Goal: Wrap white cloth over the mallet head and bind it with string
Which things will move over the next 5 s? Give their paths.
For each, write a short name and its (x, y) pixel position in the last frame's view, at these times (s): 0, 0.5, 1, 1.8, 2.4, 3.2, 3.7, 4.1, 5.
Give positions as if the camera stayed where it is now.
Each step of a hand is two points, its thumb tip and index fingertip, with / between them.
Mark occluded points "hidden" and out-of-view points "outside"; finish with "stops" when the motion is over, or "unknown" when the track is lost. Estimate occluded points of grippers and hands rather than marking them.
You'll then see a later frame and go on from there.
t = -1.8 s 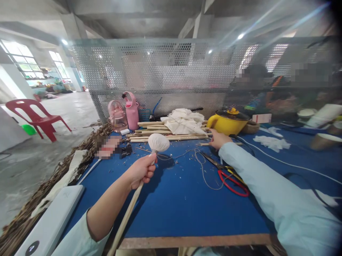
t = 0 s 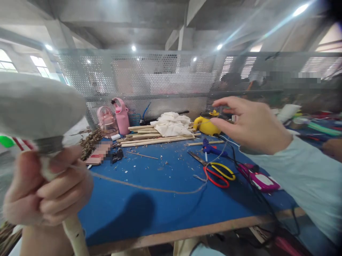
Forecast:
wooden mallet with white cloth head: hidden (116, 189) (114, 194) (143, 186) (142, 183) (141, 192) (143, 194) (141, 192) (146, 196)
thin grey string: (182, 193) (190, 203) (196, 211) (179, 199) (176, 197) (175, 201) stops

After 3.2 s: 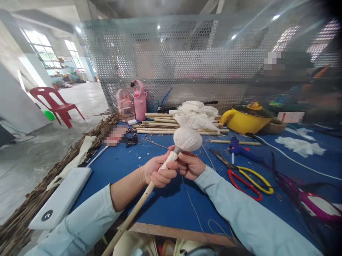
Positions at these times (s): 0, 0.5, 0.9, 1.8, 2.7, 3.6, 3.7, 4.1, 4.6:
wooden mallet with white cloth head: (154, 182) (156, 185) (154, 182) (159, 187) (153, 179) (157, 183) (156, 184) (152, 180) (148, 180)
thin grey string: (191, 202) (191, 204) (193, 202) (192, 203) (194, 196) (194, 195) (194, 196) (196, 198) (197, 203)
left hand: (171, 149)/(167, 166) (177, 153)/(173, 163) (174, 150)/(170, 158) (177, 164)/(169, 169) (169, 149)/(168, 157) (174, 151)/(169, 167) (174, 151)/(168, 166) (174, 154)/(166, 155) (171, 154)/(168, 159)
right hand: (179, 153)/(170, 151) (174, 148)/(173, 153) (174, 150)/(174, 155) (177, 158)/(171, 156) (175, 150)/(180, 160) (174, 157)/(180, 166) (174, 157)/(180, 167) (173, 153)/(182, 164) (175, 153)/(185, 165)

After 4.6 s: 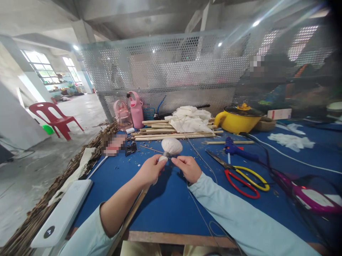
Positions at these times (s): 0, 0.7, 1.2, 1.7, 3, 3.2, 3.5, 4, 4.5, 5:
wooden mallet with white cloth head: (148, 186) (159, 188) (157, 196) (155, 194) (155, 191) (156, 188) (158, 186) (156, 193) stops
left hand: (169, 159)/(166, 165) (170, 158)/(176, 171) (174, 167)/(172, 170) (172, 161)/(169, 168) (170, 160)/(170, 171) (171, 156)/(172, 168) (176, 155)/(175, 166) (172, 158)/(169, 167) stops
right hand: (172, 158)/(183, 169) (174, 159)/(172, 164) (169, 158)/(170, 164) (175, 158)/(180, 166) (176, 161)/(171, 160) (173, 158)/(174, 163) stops

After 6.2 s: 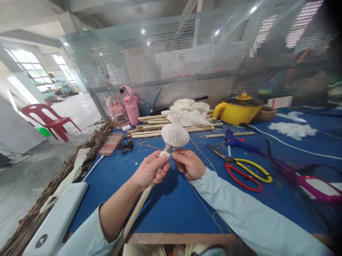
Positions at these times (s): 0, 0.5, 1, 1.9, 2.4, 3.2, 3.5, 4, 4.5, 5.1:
wooden mallet with white cloth head: (150, 186) (156, 188) (153, 197) (151, 195) (156, 188) (157, 185) (156, 181) (154, 190) (157, 187) (153, 189)
left hand: (168, 154)/(166, 158) (169, 154)/(171, 165) (169, 159)/(168, 168) (166, 158)/(165, 166) (165, 156)/(172, 164) (166, 157)/(171, 172) (167, 157)/(161, 164) (170, 162)/(168, 159) (170, 170)/(162, 162) (170, 156)/(169, 156)
right hand: (171, 153)/(177, 160) (170, 156)/(172, 161) (166, 156)/(169, 161) (171, 155)/(176, 160) (171, 159)/(170, 159) (170, 159)/(170, 162) (170, 157)/(172, 158) (167, 157)/(169, 159) (167, 159)/(168, 160) (166, 159)/(163, 158)

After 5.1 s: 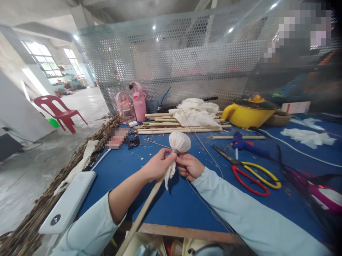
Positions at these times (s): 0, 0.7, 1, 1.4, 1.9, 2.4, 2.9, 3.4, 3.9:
wooden mallet with white cloth head: (159, 183) (161, 182) (161, 187) (158, 185) (161, 192) (160, 186) (153, 187) (157, 187) (160, 183)
thin grey string: (204, 203) (207, 202) (208, 203) (207, 196) (208, 201) (206, 202) (208, 201) (209, 200) (210, 203)
left hand: (177, 153)/(175, 154) (174, 151)/(175, 155) (178, 157)/(176, 165) (172, 151)/(171, 160) (177, 160)/(173, 171) (173, 147)/(172, 148) (169, 159)/(169, 162) (178, 160)/(173, 163) (170, 148)/(175, 162)
right hand: (173, 156)/(169, 155) (174, 155)/(175, 157) (175, 152)/(177, 158) (179, 150)/(183, 154) (182, 157)/(172, 153) (172, 155)/(175, 160) (174, 154)/(184, 166) (178, 154)/(182, 161) (177, 159)/(174, 159)

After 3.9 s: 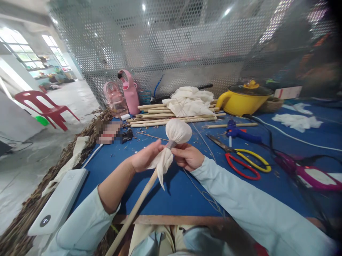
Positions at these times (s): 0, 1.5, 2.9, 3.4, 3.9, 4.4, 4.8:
wooden mallet with white cloth head: (154, 176) (155, 177) (147, 181) (150, 175) (159, 176) (157, 176) (154, 181)
thin grey string: (204, 191) (201, 191) (196, 187) (200, 187) (201, 191) (203, 191) (204, 192)
left hand: (163, 139)/(169, 153) (161, 135)/(156, 129) (166, 146)/(164, 155) (165, 141)/(167, 149) (158, 135)/(164, 147) (172, 139)/(172, 148) (173, 148)/(169, 158)
right hand: (171, 150)/(168, 151) (166, 147)/(174, 152) (169, 143)/(177, 149) (170, 142)/(176, 145) (169, 146)/(171, 149) stops

